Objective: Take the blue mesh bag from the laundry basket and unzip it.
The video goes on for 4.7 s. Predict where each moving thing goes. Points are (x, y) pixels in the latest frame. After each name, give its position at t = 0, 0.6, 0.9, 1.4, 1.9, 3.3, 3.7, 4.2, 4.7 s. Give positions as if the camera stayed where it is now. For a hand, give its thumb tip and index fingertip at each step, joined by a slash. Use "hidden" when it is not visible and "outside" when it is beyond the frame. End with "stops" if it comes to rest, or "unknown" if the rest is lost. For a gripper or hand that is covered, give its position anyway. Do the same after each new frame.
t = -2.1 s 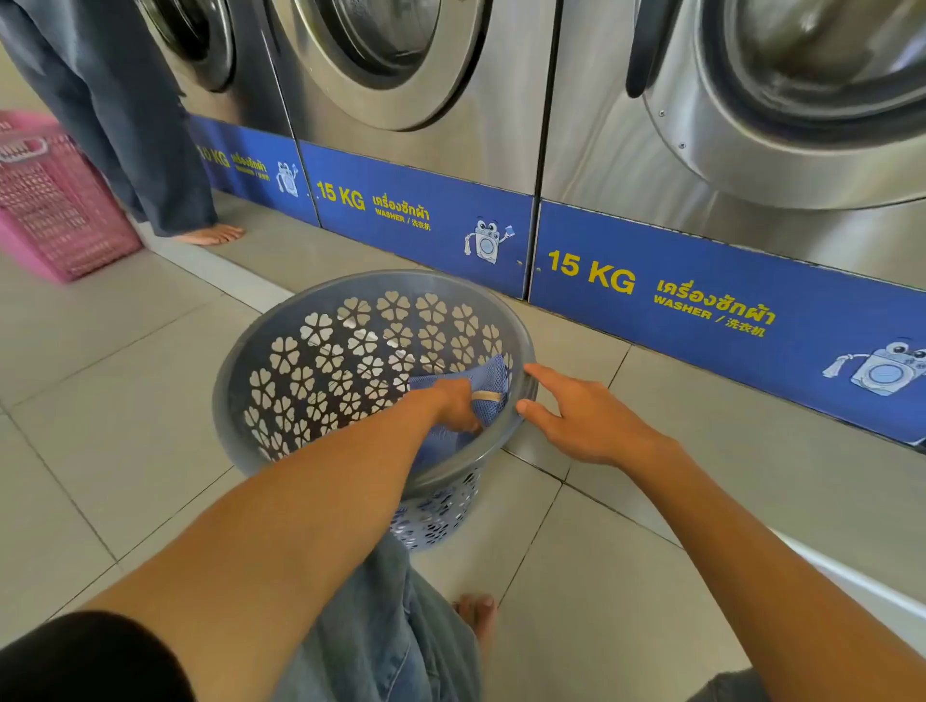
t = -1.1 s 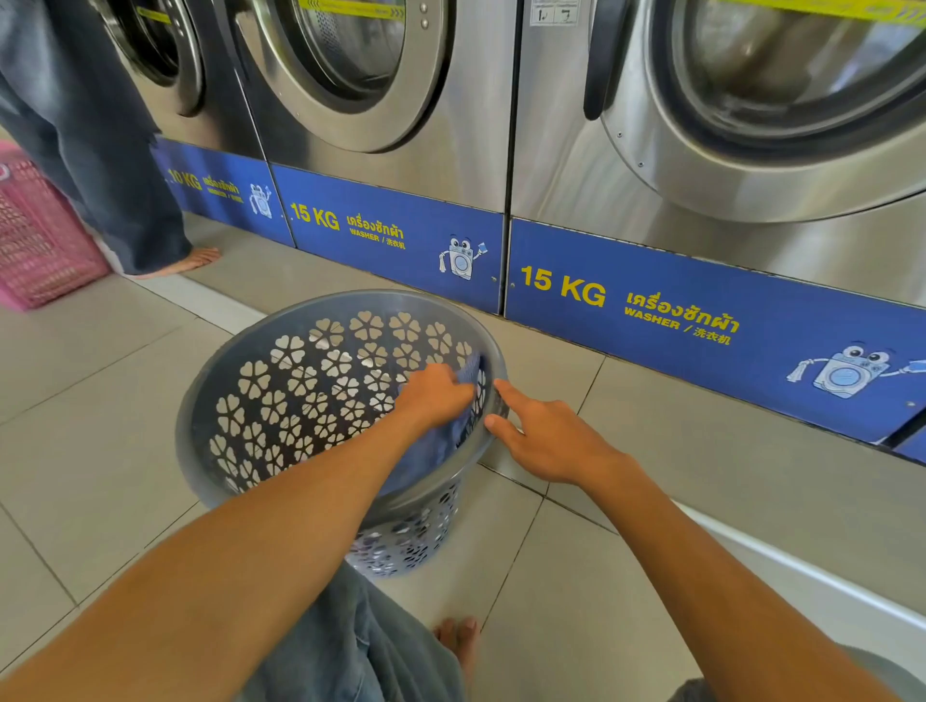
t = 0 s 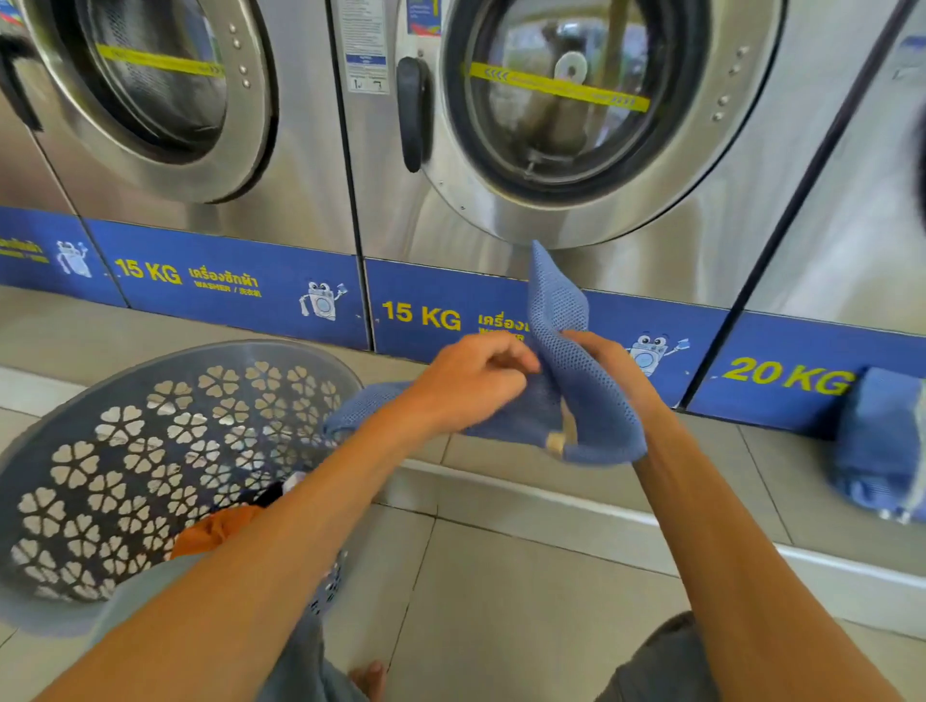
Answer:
blue mesh laundry bag: (538, 394) (567, 439) (565, 472) (556, 521) (545, 518) (481, 546) (464, 560) (446, 583) (429, 543)
left hand: (510, 379)/(535, 371) (557, 330)/(568, 315) (550, 350)/(553, 356) (553, 400)/(555, 411) (488, 435)/(487, 441) (477, 629)/(472, 627) (425, 517)/(423, 511) (393, 552)/(413, 546) (379, 539)/(392, 527)
right hand: (556, 347)/(544, 358) (606, 340)/(579, 363) (574, 373)/(554, 400) (564, 381)/(575, 424) (501, 398)/(523, 427) (495, 487)/(502, 489) (459, 473)/(464, 471) (485, 473)/(480, 452) (481, 517)/(456, 482)

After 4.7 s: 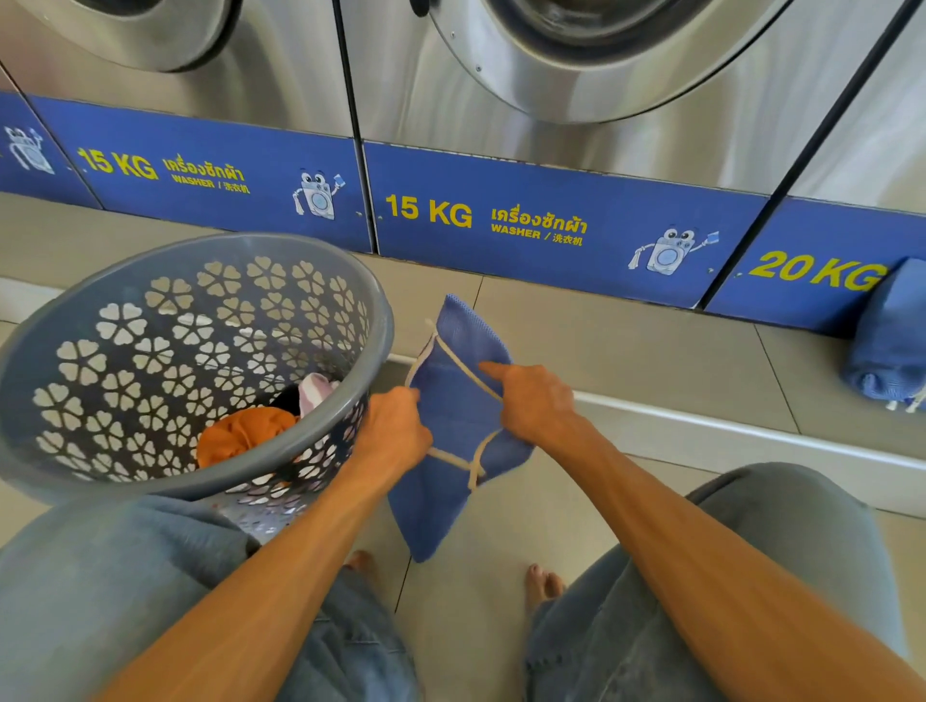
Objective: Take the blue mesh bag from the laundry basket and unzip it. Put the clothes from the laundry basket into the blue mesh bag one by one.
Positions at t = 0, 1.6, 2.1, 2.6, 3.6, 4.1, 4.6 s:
blue mesh laundry bag: (456, 431) (422, 430) (424, 411) (439, 427) (464, 442) (474, 497) (467, 456)
pink and white striped cloth: (317, 394) (334, 397) (308, 454) (278, 343) (314, 264) (469, 410) (424, 455)
left hand: (407, 428)/(418, 417) (337, 406)/(339, 380) (344, 414)/(336, 412) (268, 277)/(293, 285) (265, 230)/(303, 221) (461, 402)/(465, 392) (460, 401)/(460, 413)
right hand: (507, 407)/(481, 375) (446, 390)/(432, 348) (451, 388)/(433, 334) (469, 386)/(453, 356) (488, 386)/(470, 351) (492, 384)/(483, 375) (476, 388)/(444, 343)

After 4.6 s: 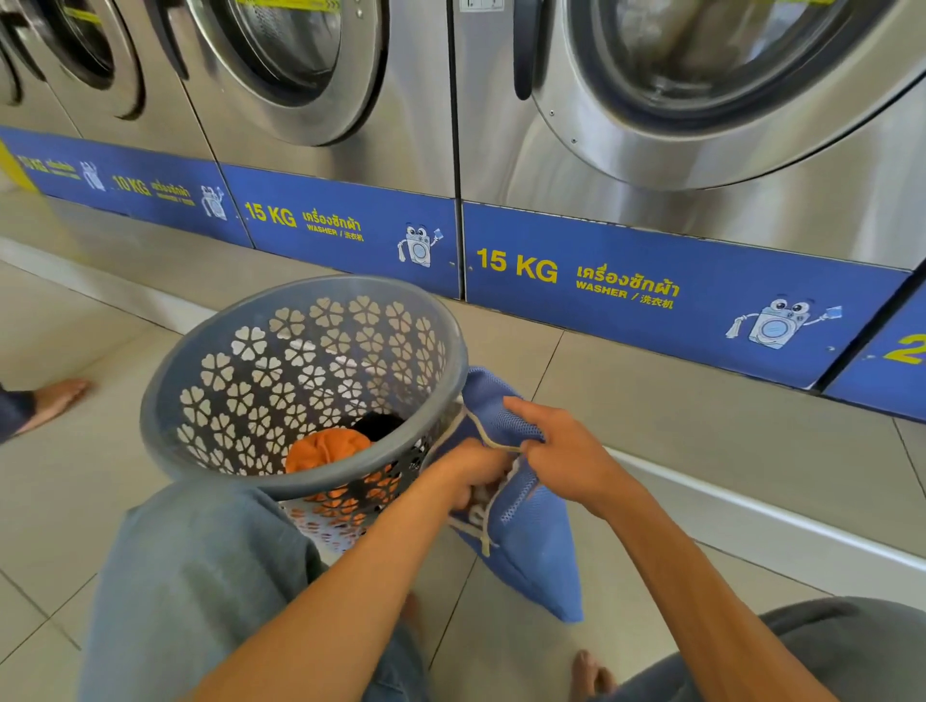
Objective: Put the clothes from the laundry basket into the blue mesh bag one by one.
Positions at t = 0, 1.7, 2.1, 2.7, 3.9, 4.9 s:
blue mesh laundry bag: (518, 514) (469, 494) (464, 485) (465, 495) (542, 529) (563, 558)
pink and white striped cloth: (479, 504) (459, 507) (455, 490) (455, 493) (518, 523) hidden
orange garment: (327, 452) (327, 452) (335, 443) (345, 431) (429, 457) (527, 473)
left hand: (519, 455)/(519, 468) (382, 428)/(371, 423) unknown
right hand: (534, 445)/(508, 396) (494, 459)/(496, 451) (480, 460)/(475, 436) (487, 450)/(483, 435) (584, 483)/(586, 478) (570, 481)/(560, 471)

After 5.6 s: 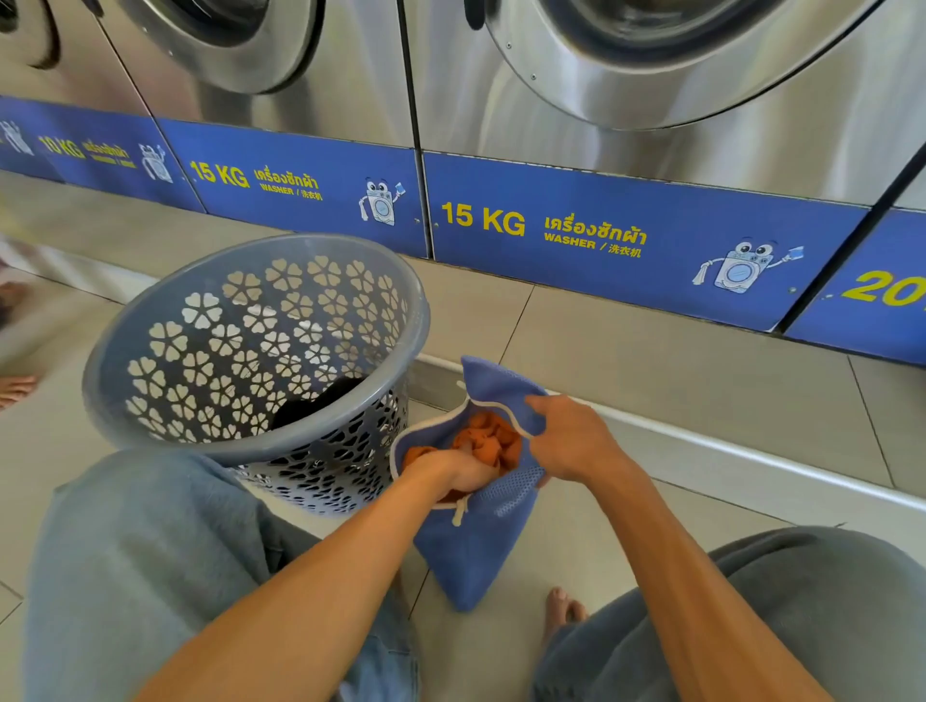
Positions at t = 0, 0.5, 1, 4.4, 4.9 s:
blue mesh laundry bag: (475, 504) (452, 505) (455, 507) hidden (467, 568)
orange garment: (480, 444) (458, 450) (463, 454) hidden hidden
left hand: (508, 470)/(484, 454) (466, 490)/(453, 469) (473, 503)/(440, 419) unknown
right hand: (545, 447)/(532, 410) (528, 455)/(508, 405) (523, 442)/(505, 410) unknown

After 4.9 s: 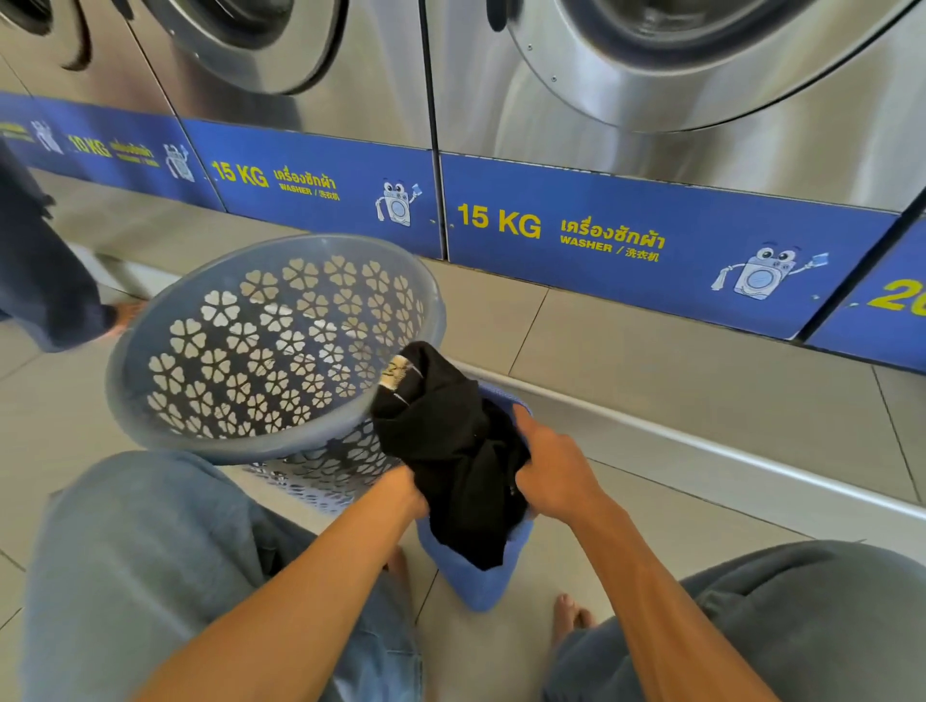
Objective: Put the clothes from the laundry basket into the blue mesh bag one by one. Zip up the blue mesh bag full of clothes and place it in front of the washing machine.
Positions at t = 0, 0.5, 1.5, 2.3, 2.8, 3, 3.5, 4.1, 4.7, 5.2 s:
blue mesh laundry bag: (477, 572) (480, 555) (488, 519) (474, 518) (485, 518) (484, 515) (490, 503) (493, 488) (498, 476) (497, 476)
black garment: hidden (482, 469) (502, 459) (474, 470) (489, 458) (474, 453) (473, 438) (488, 439) (498, 427) (493, 423)
right hand: (534, 469)/(512, 404) (534, 483)/(526, 406) (547, 444)/(542, 420) (518, 450)/(506, 456) (547, 454)/(531, 454) (543, 452)/(527, 452) (554, 451)/(536, 447) (563, 451)/(550, 451) (565, 506)/(563, 521) (538, 473)/(549, 495)

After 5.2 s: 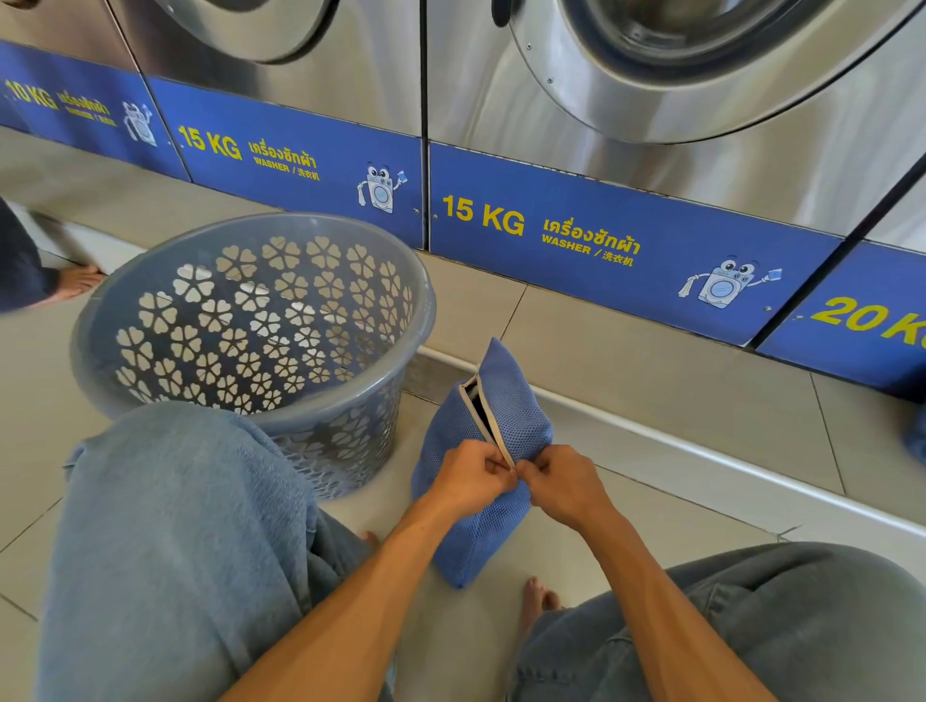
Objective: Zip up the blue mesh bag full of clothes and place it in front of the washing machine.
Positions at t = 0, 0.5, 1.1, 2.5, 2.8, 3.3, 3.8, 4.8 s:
blue mesh laundry bag: (480, 463) (480, 478) (475, 497) (516, 503) (518, 489) (541, 401) (604, 348) (613, 326)
left hand: (517, 475)/(510, 482) (485, 453)/(483, 454) (485, 459)/(488, 457) (496, 510)/(477, 521) (505, 460)/(499, 465) (513, 356)/(528, 362) (527, 288)/(526, 282) (606, 341)/(600, 295)
right hand: (521, 461)/(529, 483) (536, 480)/(537, 489) (492, 478)/(506, 463) (544, 486)/(595, 497) (555, 462)/(571, 506) (634, 384)/(587, 397) (699, 338)/(703, 348) (635, 329)/(660, 307)

